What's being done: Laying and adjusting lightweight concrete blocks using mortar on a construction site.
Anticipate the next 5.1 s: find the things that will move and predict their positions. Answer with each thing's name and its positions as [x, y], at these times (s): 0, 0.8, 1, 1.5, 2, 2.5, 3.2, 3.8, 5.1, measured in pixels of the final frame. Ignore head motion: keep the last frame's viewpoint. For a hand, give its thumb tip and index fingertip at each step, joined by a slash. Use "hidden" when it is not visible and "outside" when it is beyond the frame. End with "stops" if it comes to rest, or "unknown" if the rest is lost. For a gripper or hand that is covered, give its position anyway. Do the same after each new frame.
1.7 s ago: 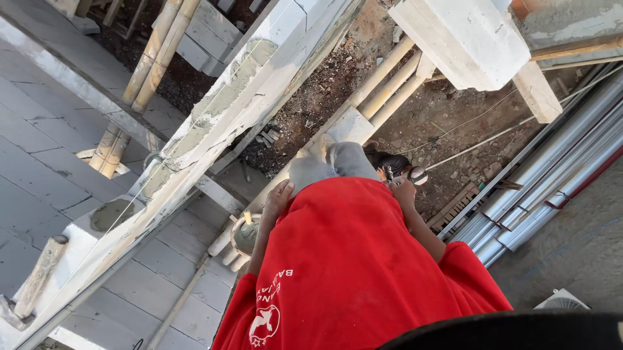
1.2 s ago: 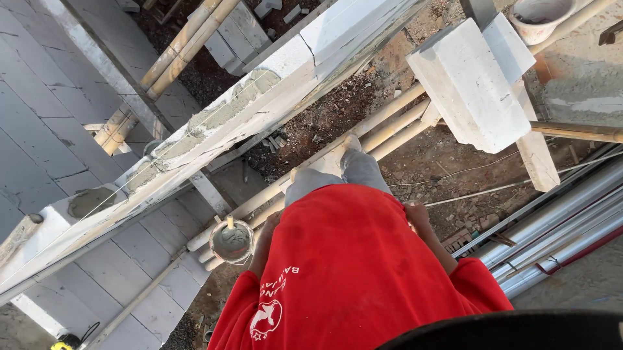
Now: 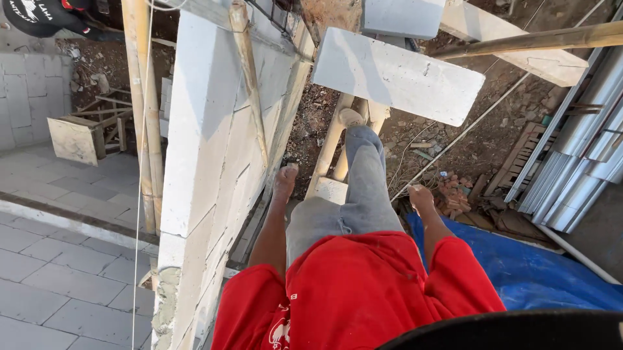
white lightweight concrete block: [399, 76] [397, 91] [397, 94] [392, 78] [396, 71] [379, 76] [330, 113] [295, 182] outside
left hand: [296, 168]/[293, 169] [332, 89]/[310, 86] [329, 96]/[304, 92] [331, 59]/[313, 51] [340, 80]/[314, 66] [297, 251]/[303, 261] outside outside outside
right hand: [409, 185]/[412, 188] [459, 117]/[470, 129] [462, 115]/[469, 127] [479, 86]/[483, 92] [403, 91]/[407, 50] [393, 100]/[401, 63] [370, 151]/[372, 111] [332, 225]/[314, 197] outside

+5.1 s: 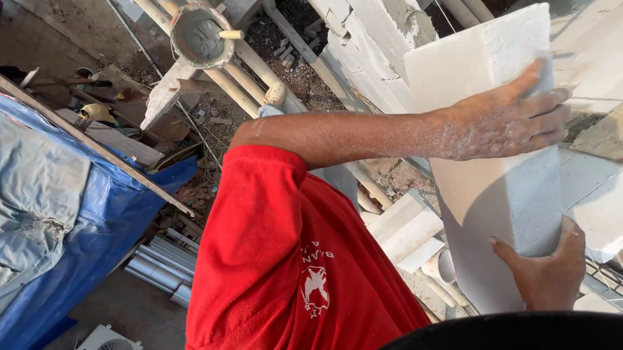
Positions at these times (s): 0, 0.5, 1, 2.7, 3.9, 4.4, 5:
white lightweight concrete block: [496, 165] [576, 38] [471, 8] outside [514, 49] [467, 12] [467, 12]
right hand: [491, 243]/[554, 222] [560, 92]/[613, 76] [456, 48]/outside [438, 45]/outside [478, 137]/[536, 98] [487, 221]/[493, 230] [422, 95]/[397, 66]

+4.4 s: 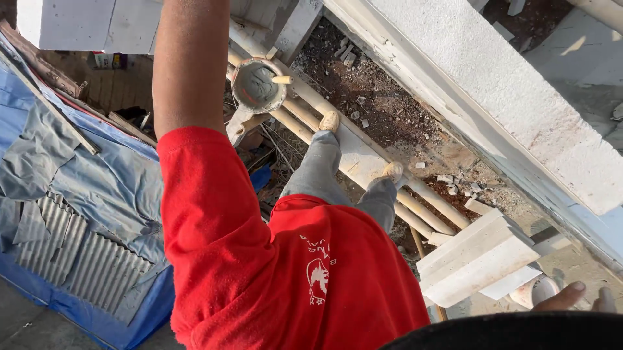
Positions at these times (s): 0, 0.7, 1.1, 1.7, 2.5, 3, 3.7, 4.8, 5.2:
white lightweight concrete block: [506, 97] [506, 97] [506, 97] [465, 85] [450, 64] [447, 68] [447, 57] [455, 71] [455, 71]
hatchet with wooden handle: hidden [433, 136] [515, 293] [523, 218] [515, 118] [436, 197] [528, 246] [500, 99] [500, 66]
right hand: [567, 307]/[578, 317] [449, 214]/[423, 172] [475, 287]/[484, 278] [519, 229]/[519, 228] [474, 173]/[521, 164] [425, 227]/[436, 218] [521, 253]/[517, 256] [476, 168]/[519, 154] [502, 135]/[537, 106]

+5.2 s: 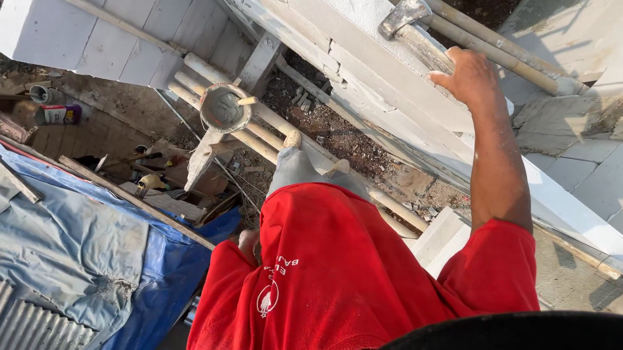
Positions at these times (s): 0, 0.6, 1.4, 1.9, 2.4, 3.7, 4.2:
hatchet with wooden handle: [421, 44] [430, 56] [449, 71] [450, 70] [458, 77] hidden hidden
orange mortar bucket: [226, 107] [226, 107] [226, 107] [226, 107] [226, 107] [220, 113] [215, 115]
left hand: [270, 192]/[264, 202] [269, 187]/[263, 188] [238, 176]/[231, 178] [239, 184]/[227, 192] [241, 197]/[238, 204] [200, 123]/[206, 124] [195, 124]/[202, 126]
right hand: [429, 81]/[448, 58] [436, 88]/[453, 63] [431, 90]/[443, 68] [417, 84]/[440, 51] [310, 174]/[328, 180] [303, 24]/[309, 21] [283, 33]/[284, 34]

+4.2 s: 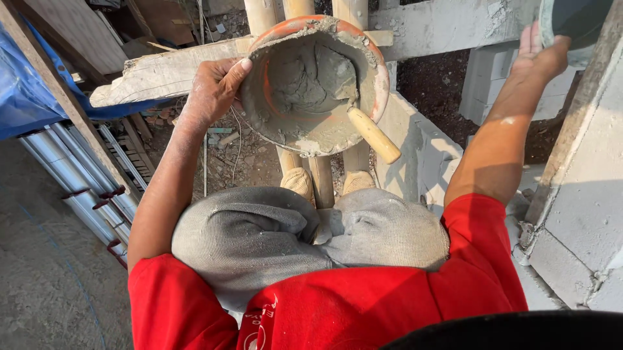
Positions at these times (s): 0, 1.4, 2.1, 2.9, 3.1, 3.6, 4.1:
orange mortar bucket: [311, 86] [305, 86] [311, 86] [328, 84] [332, 75] [345, 60] [342, 68]
trowel with pale wooden handle: [356, 115] [356, 115] [356, 115] [356, 115] [356, 115] [356, 115] [399, 84]
green water bucket: [576, 24] [439, 49] stops
left hand: [248, 62]/[257, 71] [224, 79]/[233, 97] [229, 72]/[241, 91] [251, 53]/[266, 70] [250, 47]/[265, 68] [265, 64]/[275, 53] [256, 71]/[272, 91]
right hand: [571, 36]/[558, 31] outside/[497, 4] outside [347, 69]/[338, 67] [418, 35]/[421, 30] [409, 96]/[434, 76] [422, 125]/[428, 100]

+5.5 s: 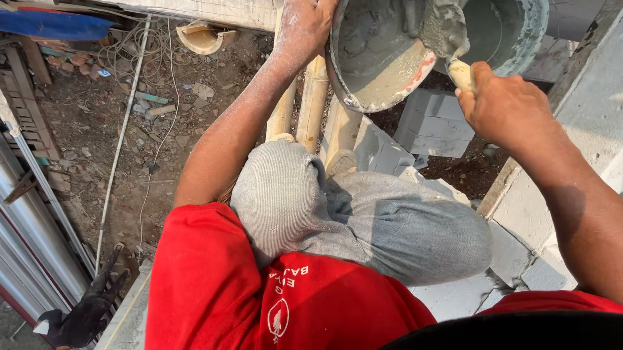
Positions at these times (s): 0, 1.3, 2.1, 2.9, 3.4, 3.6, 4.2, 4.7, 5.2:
orange mortar bucket: [389, 44] [386, 45] [391, 42] [374, 61] [351, 63] [354, 65] [358, 64] [360, 68] [355, 64]
trowel with pale wooden handle: [453, 58] [403, 73] [437, 30] [385, 96] [381, 85] [360, 103] [366, 106] [390, 84] [370, 98]
left hand: outside outside outside outside/[350, 3] outside/[318, 10] outside/[325, 13] outside/[326, 7] [327, 4]/[320, 25] [324, 0]/[320, 22]
right hand: [461, 93]/[479, 74] [408, 106]/[417, 86] [460, 67]/[464, 37] [391, 136]/[397, 118] [380, 116]/[388, 99] [368, 138]/[377, 125] [381, 136]/[387, 118] [399, 114]/[407, 98] [393, 137]/[397, 119]

